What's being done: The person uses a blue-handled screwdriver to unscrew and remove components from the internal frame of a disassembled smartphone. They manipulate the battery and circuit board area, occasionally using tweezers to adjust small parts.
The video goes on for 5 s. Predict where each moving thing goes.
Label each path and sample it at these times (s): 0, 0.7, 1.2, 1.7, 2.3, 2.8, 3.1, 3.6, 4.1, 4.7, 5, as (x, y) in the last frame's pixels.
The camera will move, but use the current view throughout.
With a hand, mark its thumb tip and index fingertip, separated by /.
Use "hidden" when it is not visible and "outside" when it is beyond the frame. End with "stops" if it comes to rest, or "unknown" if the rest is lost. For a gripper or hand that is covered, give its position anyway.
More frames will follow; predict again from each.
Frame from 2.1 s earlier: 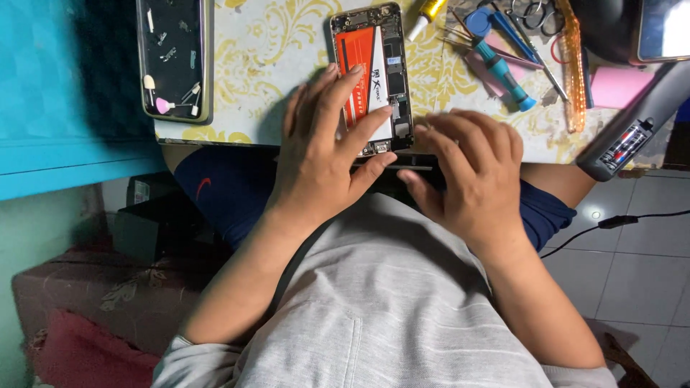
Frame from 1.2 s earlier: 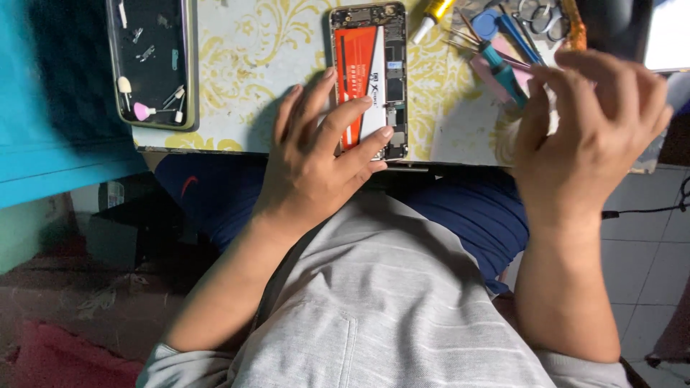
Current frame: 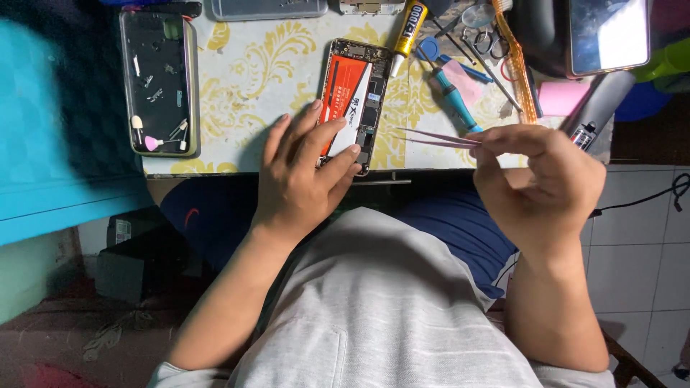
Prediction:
pink tweezers: (447, 140) (432, 151) (424, 136) (409, 132) (407, 131) (409, 132) (408, 132) (406, 134) (411, 134) stops
left hand: (358, 162)/(355, 155) (349, 152)/(352, 149) (365, 173)/(348, 149) (361, 167)/(346, 140) (362, 169)/(349, 138) (361, 168)/(348, 138) (365, 168)/(348, 135) (364, 165)/(349, 134) (363, 167)/(353, 135) stops
right hand: (485, 144)/(495, 146) (424, 142)/(424, 128) (420, 132)/(411, 130) (402, 127)/(394, 127) (397, 126)/(397, 133) (399, 127)/(389, 127) (397, 127)/(389, 127) (401, 130)/(397, 128) (406, 131)/(401, 131) stops

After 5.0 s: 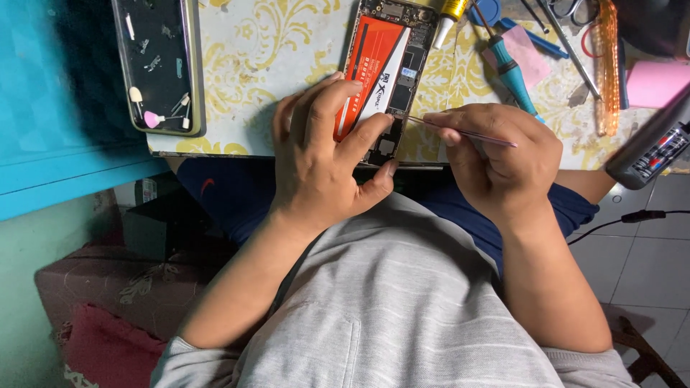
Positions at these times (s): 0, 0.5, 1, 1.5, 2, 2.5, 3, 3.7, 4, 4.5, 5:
pink tweezers: (460, 130) (456, 132) (450, 131) (457, 132) (501, 148) (485, 154) (450, 102) (465, 90) (450, 80) stops
left hand: (392, 160)/(386, 120) (390, 160)/(383, 122) (389, 163)/(381, 122) (390, 161)/(383, 117) (395, 161)/(390, 117) (399, 161)/(401, 112) (393, 161)/(395, 112) (392, 164)/(401, 112) (393, 166)/(397, 114) (392, 163)/(388, 105) (400, 163)/(397, 104)
right hand: (453, 124)/(438, 123) (447, 125)/(433, 122) (439, 123)/(425, 120) (445, 123)/(432, 120) (499, 145)/(490, 137) (477, 137)/(468, 133) (454, 105)/(449, 85) (483, 103)/(473, 76) (437, 124)/(421, 112) (441, 126)/(420, 115) (446, 129)/(437, 127)

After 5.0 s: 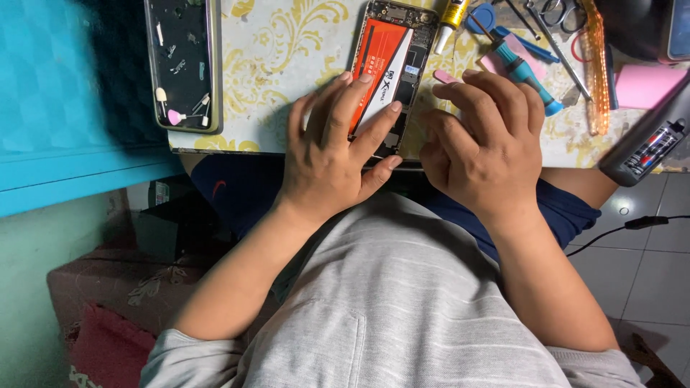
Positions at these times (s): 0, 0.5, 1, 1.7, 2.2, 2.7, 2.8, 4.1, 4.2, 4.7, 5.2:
opened smartphone with orange and white battery: (389, 82) (387, 81) (388, 81) (388, 81) (387, 82) (386, 81) (383, 80) (376, 88) (379, 90) (391, 88) (399, 80)
left hand: (401, 157)/(398, 102) (399, 155)/(397, 103) (397, 158)/(389, 99) (406, 159)/(395, 101) (405, 163)/(395, 104) (366, 149)/(376, 123) (363, 150)/(374, 122) (360, 153)/(375, 125) (359, 155)/(374, 130) (373, 154)/(387, 110) (378, 151)/(392, 112)
right hand: (443, 124)/(435, 123) (443, 124)/(420, 104) (436, 123)/(408, 103) (432, 120)/(407, 99) (435, 127)/(408, 102) (428, 128)/(400, 108) (418, 125)/(388, 103) (424, 129)/(416, 114) (433, 127)/(430, 118) (438, 128)/(439, 130) (440, 128)/(443, 129)

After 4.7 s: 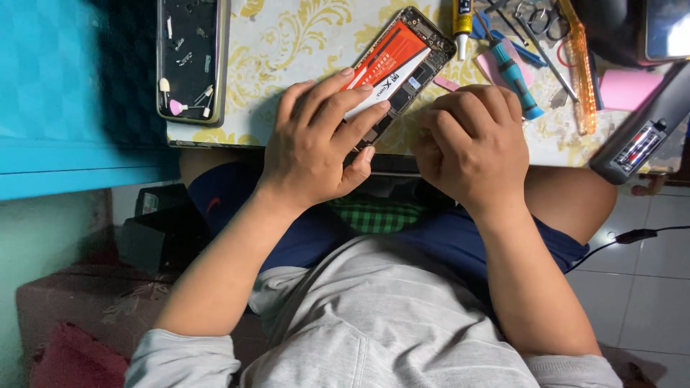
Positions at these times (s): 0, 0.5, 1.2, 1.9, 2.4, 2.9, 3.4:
left hand: (370, 145)/(385, 103) (376, 142)/(389, 106) (371, 143)/(395, 113) (372, 147)/(376, 125) (370, 146)/(369, 129) (371, 143)/(360, 123) (377, 138)/(378, 108)
right hand: (434, 122)/(435, 125) (436, 122)/(439, 123) (437, 124)/(440, 126) (412, 121)/(401, 120) (422, 125)/(392, 101) (409, 114)/(389, 105) (406, 125)/(386, 107)

